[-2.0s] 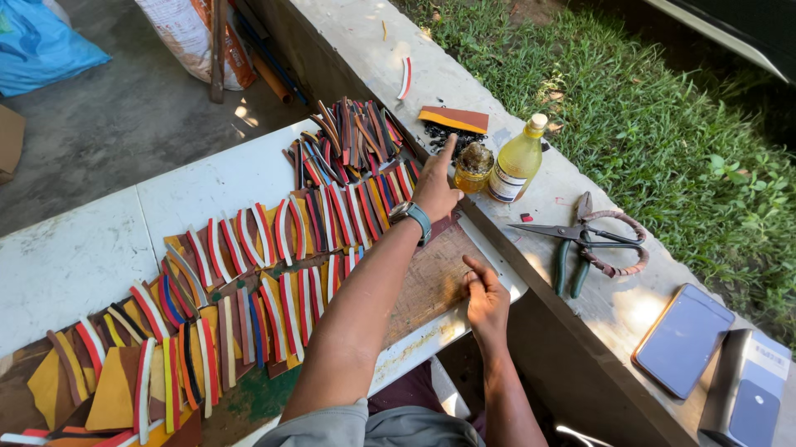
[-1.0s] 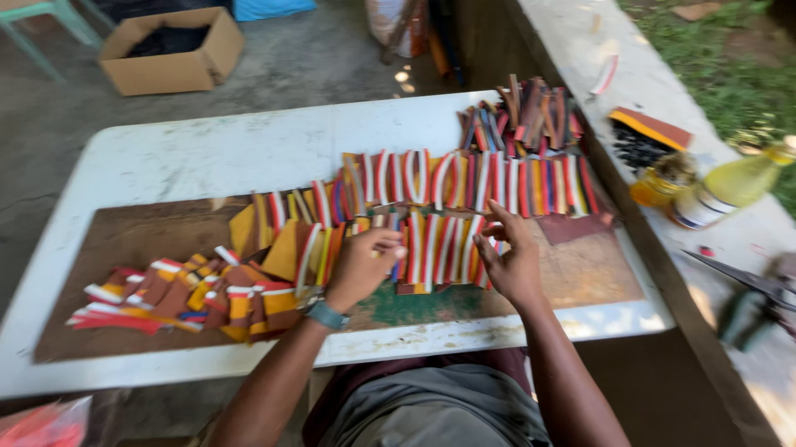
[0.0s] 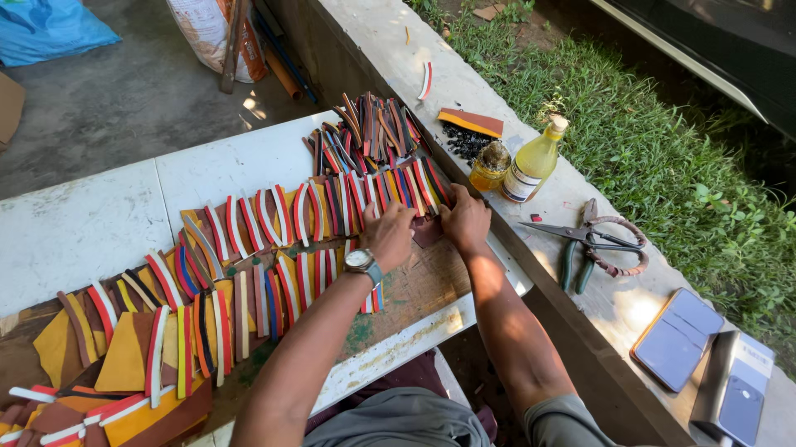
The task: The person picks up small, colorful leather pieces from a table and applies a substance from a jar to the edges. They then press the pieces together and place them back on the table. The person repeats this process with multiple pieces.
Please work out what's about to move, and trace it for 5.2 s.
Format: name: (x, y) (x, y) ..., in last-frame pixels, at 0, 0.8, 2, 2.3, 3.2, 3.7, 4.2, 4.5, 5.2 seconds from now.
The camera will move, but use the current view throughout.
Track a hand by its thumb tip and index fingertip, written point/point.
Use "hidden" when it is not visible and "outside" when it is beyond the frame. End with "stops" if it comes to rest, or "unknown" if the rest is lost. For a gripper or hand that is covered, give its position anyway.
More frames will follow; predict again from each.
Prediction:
scissors with wrapped handle: (590, 238) (590, 238) hidden hidden (598, 248) (435, 271) (421, 283) stops
brown and yellow leather piece: (432, 183) (443, 166) (320, 348) (323, 360) (288, 346) (268, 366) (274, 356) (270, 356) (269, 366)
red and black leather strip: (439, 179) (452, 161) (337, 358) (343, 359) (305, 348) (288, 366) (294, 359) (295, 356) (290, 376)
left hand: (408, 230)/(414, 215) (424, 233)/(429, 215) (322, 340)/(332, 331) (331, 353)/(336, 330) (297, 330)/(295, 308) (282, 349)/(276, 327) (273, 338)/(283, 319) (286, 358)/(285, 318) (278, 332)/(286, 321)
right hand: (441, 207)/(453, 185) (461, 190)/(472, 165) (346, 341)/(334, 327) (351, 344)/(348, 329) (544, 231)/(528, 215) (403, 282)/(377, 264) (339, 328)/(329, 302) (311, 349)/(302, 315) (300, 334)/(301, 321)

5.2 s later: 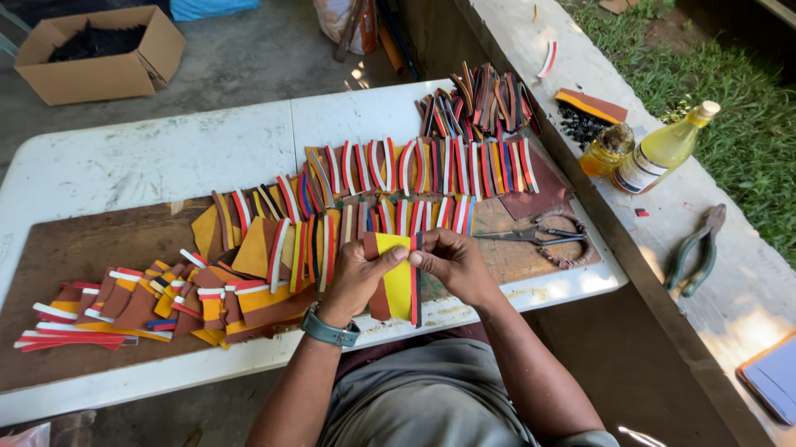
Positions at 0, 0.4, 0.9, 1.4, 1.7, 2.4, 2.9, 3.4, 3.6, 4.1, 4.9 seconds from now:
brown and yellow leather piece: (389, 276) (367, 272) (397, 295) (398, 296) (398, 296) (396, 272) (398, 272) (397, 287) (402, 293) (404, 304) (404, 296)
red and black leather strip: (417, 279) (442, 296) (426, 298) (428, 299) (427, 298) (423, 276) (424, 275) (425, 289) (430, 297) (433, 310) (428, 299)
left hand: (399, 250)/(403, 244) (368, 248)/(373, 244) (404, 267)/(413, 264) (405, 268)/(413, 263) (403, 265)/(411, 263) (411, 285)/(403, 247) (413, 286)/(405, 250) (407, 260)/(413, 253) (412, 265)/(420, 259) stops
right hand: (415, 257)/(416, 247) (454, 263)/(449, 262) (432, 265)/(430, 264) (432, 266)/(428, 263) (429, 266)/(424, 261) (430, 297)/(421, 286) (431, 296)/(422, 286) (431, 295)/(426, 281) (437, 268)/(432, 260) (437, 263)/(433, 262) (428, 262)/(433, 265)

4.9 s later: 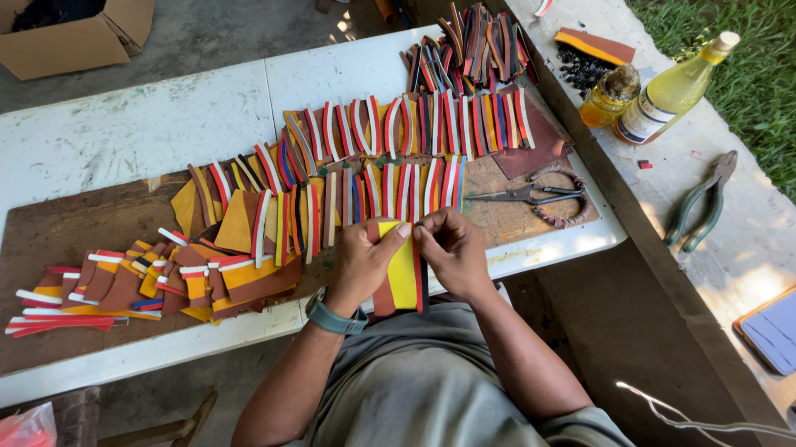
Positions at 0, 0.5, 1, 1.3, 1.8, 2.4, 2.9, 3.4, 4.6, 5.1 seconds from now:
brown and yellow leather piece: (394, 266) (386, 250) (385, 250) (389, 241) (391, 219) (388, 219) (389, 219) (388, 214) stops
red and black leather strip: (420, 268) (416, 252) (412, 253) (413, 242) (419, 221) (419, 227) (420, 227) (419, 221) (417, 220) (412, 216)
left hand: (406, 229)/(408, 233) (397, 235)/(400, 222) (397, 236)/(395, 222) (399, 227)/(394, 218) (400, 233)/(401, 219) (399, 236)/(399, 214) (406, 234)/(398, 205) (406, 229)/(396, 208) (405, 250)/(396, 216) (404, 247)/(395, 212)
right hand: (419, 230)/(424, 233) (415, 237)/(412, 229) (415, 234)/(413, 235) (412, 225)/(414, 227) (422, 230)/(415, 226) (428, 236)/(422, 233) (425, 236)/(423, 233) (422, 231)/(422, 231) (423, 248)/(418, 231) (422, 253)/(415, 222)

